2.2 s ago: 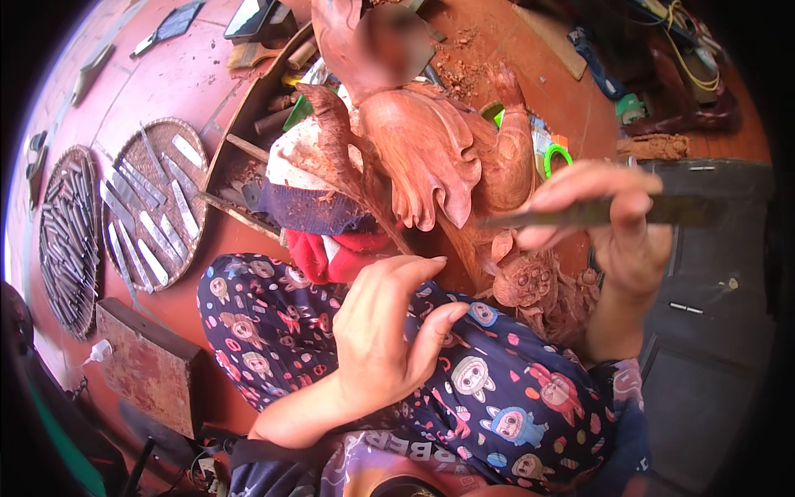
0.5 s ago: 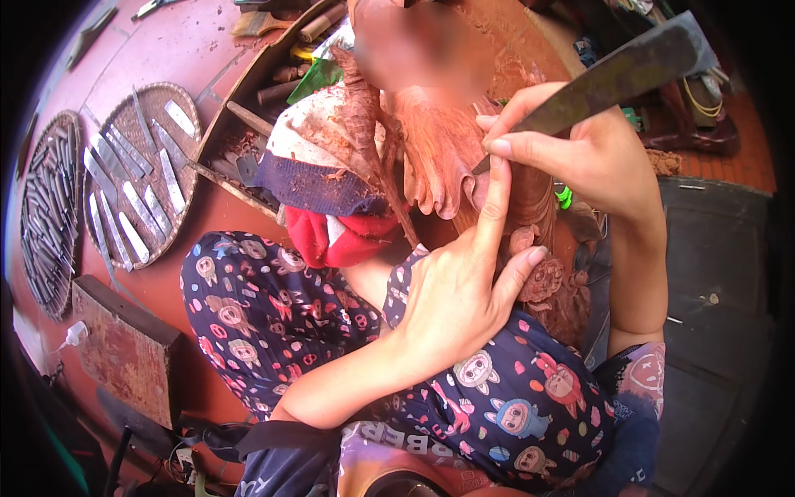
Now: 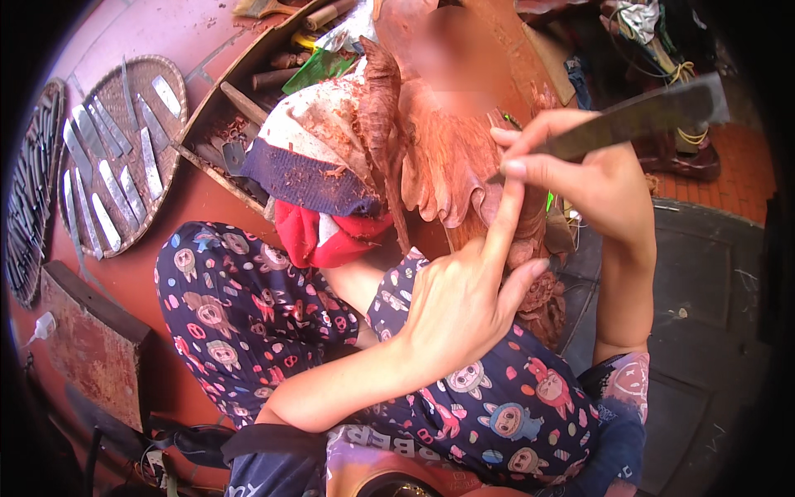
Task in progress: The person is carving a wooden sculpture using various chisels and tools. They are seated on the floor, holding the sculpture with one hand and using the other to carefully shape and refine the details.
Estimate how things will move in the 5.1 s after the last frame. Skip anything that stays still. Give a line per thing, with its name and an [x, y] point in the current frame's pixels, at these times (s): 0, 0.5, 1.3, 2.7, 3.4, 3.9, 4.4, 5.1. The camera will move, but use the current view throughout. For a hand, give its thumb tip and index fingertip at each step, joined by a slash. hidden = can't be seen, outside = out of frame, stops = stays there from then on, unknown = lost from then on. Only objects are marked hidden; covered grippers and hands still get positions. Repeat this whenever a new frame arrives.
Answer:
long dark pointed scraper blade: [615, 125] [616, 120] [611, 119] [613, 120] [587, 91] [595, 99] [605, 83] [587, 70]
left hand: [532, 275]/[498, 171] [532, 266]/[499, 166] [523, 260]/[496, 163] [569, 333]/[620, 272] [580, 284]/[622, 208] [587, 289]/[627, 203] [594, 270]/[620, 161] [594, 254]/[598, 138]
right hand: [511, 170]/[512, 165] [518, 159]/[516, 154] [512, 158]/[512, 156] [523, 172]/[515, 152] [511, 163]/[502, 145] [513, 171]/[505, 156] [508, 157]/[511, 151] [500, 147]/[508, 131]

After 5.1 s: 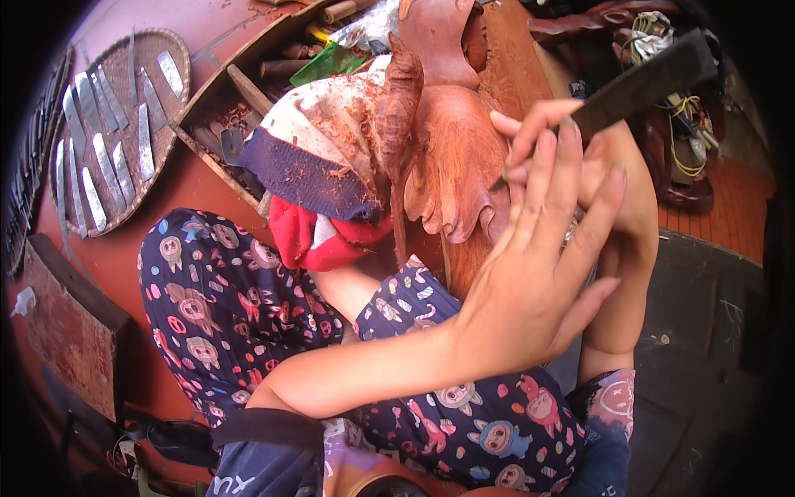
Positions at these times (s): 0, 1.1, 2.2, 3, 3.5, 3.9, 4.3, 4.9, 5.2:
long dark pointed scraper blade: [611, 103] [604, 119] [643, 135] [508, 163] [543, 133] [582, 111] [582, 125] [603, 104] [605, 98]
left hand: [594, 282]/[615, 170] [605, 300]/[641, 191] [611, 350]/[664, 265] [613, 321]/[646, 232] [618, 314]/[647, 217] [634, 293]/[654, 184] [623, 317]/[645, 214] [628, 307]/[649, 197] [625, 306]/[648, 193]
right hand: [517, 168]/[525, 153] [525, 167]/[524, 166] [559, 162]/[558, 143] [520, 208]/[523, 198] [525, 204]/[529, 197] [530, 193]/[534, 186] [532, 199]/[537, 194] [527, 166]/[531, 161] [522, 158]/[528, 160]

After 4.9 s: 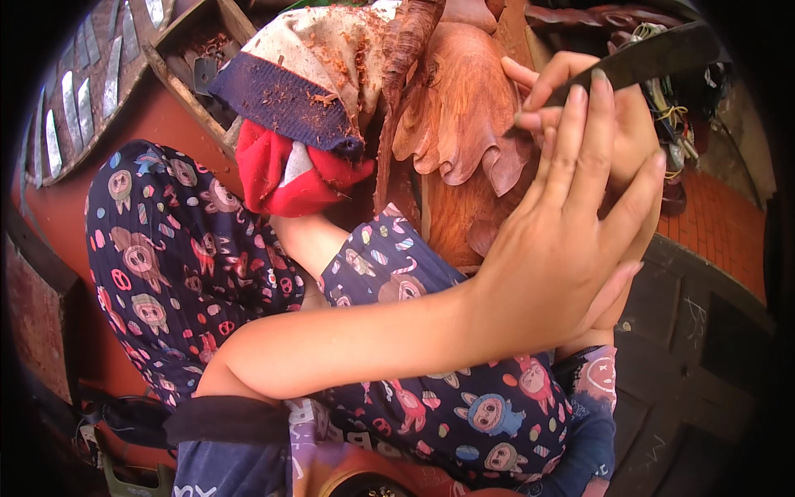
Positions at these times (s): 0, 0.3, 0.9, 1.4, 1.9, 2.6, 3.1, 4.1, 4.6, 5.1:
long dark pointed scraper blade: [619, 71] [621, 66] [629, 66] [639, 94] [630, 93] [630, 65] [625, 93] [651, 135] [628, 168] [584, 233]
left hand: [625, 272]/[657, 162] [621, 271]/[656, 159] [619, 259]/[661, 145] [591, 283]/[648, 184] [587, 272]/[639, 172] [592, 248]/[640, 136] [583, 261]/[631, 150] [532, 294]/[572, 219] [225, 97]/[252, 76] [238, 86]/[258, 78]
right hand: [534, 115]/[538, 111] [531, 106]/[535, 110] [522, 94]/[530, 91] [517, 115]/[530, 115] [512, 121]/[525, 118] [519, 107]/[512, 82] [528, 115]/[517, 104] [606, 99]/[603, 82] [562, 154]/[572, 147] [530, 182]/[536, 164]

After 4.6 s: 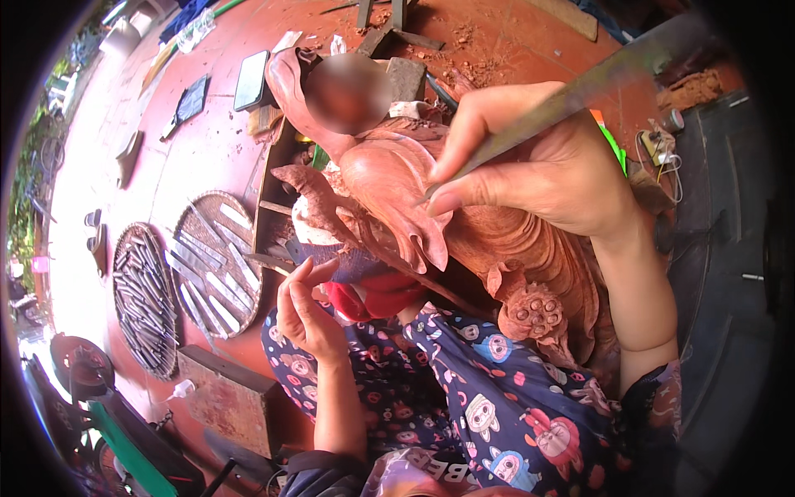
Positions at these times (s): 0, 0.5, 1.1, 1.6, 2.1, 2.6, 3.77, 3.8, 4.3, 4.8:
long dark pointed scraper blade: [565, 103] [595, 226] [578, 232] [602, 208] [544, 157] [582, 123] [174, 247] [176, 242] hidden hidden
left hand: [291, 284]/[305, 255] [302, 264]/[317, 246] [315, 263]/[325, 245] [329, 262]/[337, 246] [355, 270]/[356, 255] [362, 285]/[356, 264] [209, 234]/[209, 242] [209, 232]/[208, 239] [191, 253]/[199, 259] [244, 302]/[228, 308]
right hand: [440, 206]/[448, 187] [458, 240]/[443, 226] [454, 233]/[454, 223] [541, 245]/[556, 196] [516, 228]/[538, 197] [565, 203]/[574, 171] [403, 389]/[385, 365] [407, 389]/[391, 366] [433, 410]/[419, 388] [433, 410]/[415, 390]

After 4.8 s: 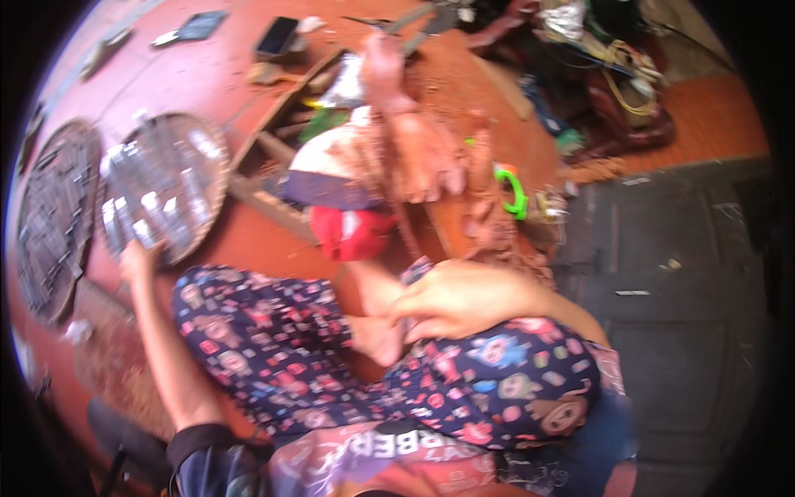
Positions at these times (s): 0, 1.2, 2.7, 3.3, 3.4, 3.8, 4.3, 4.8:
flat steel scraper with rounded ends: [134, 244] [500, 132] [504, 145] [497, 134] [501, 143] [494, 131] stops
left hand: [163, 246]/[141, 249] [571, 295]/[557, 198] [544, 271]/[525, 179] [555, 252]/[531, 167] [557, 249]/[535, 167] [555, 243]/[534, 161] [548, 249]/[516, 154] [548, 254]/[514, 156]
right hand: [418, 335]/[397, 321] [485, 159]/[492, 140] [479, 178]/[478, 163] [475, 169]/[478, 166] [484, 183]/[480, 177] [476, 176]/[476, 172] stops

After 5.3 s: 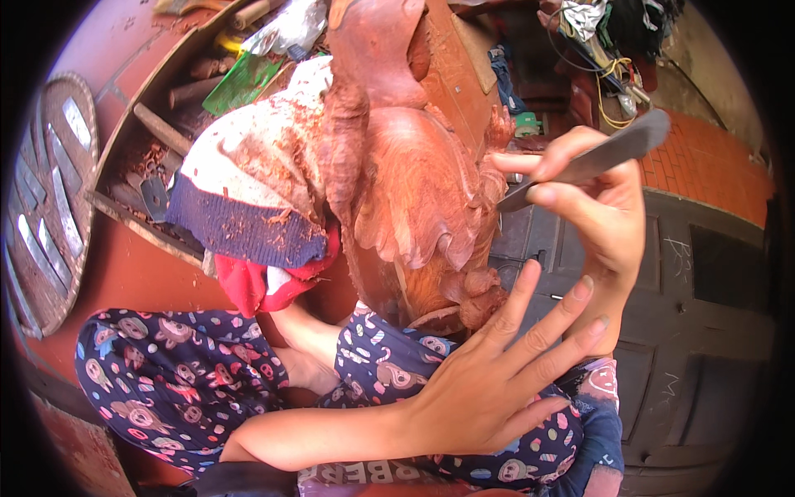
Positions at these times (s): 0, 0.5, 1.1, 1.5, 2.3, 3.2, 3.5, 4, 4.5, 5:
flat steel scraper with rounded ends: [589, 163] [535, 172] [538, 162] [538, 167] [534, 174] [538, 166] [532, 161] [532, 157] [535, 159] [545, 165]
left hand: [553, 408]/[599, 325] [567, 368]/[586, 271] [554, 332]/[571, 233] [560, 348]/[584, 252] [564, 356]/[596, 272] [561, 351]/[595, 261] [565, 344]/[595, 251] [556, 337]/[582, 243] [552, 340]/[578, 242] [545, 335]/[572, 240]
right hand: [538, 192]/[540, 173] [481, 220]/[483, 205] [489, 208]/[490, 193] [491, 213]/[489, 194] [483, 227]/[484, 212] [495, 202]/[493, 188] [483, 206]/[486, 187] [488, 204]/[488, 188] [492, 208]/[492, 191] [496, 205]/[494, 193]

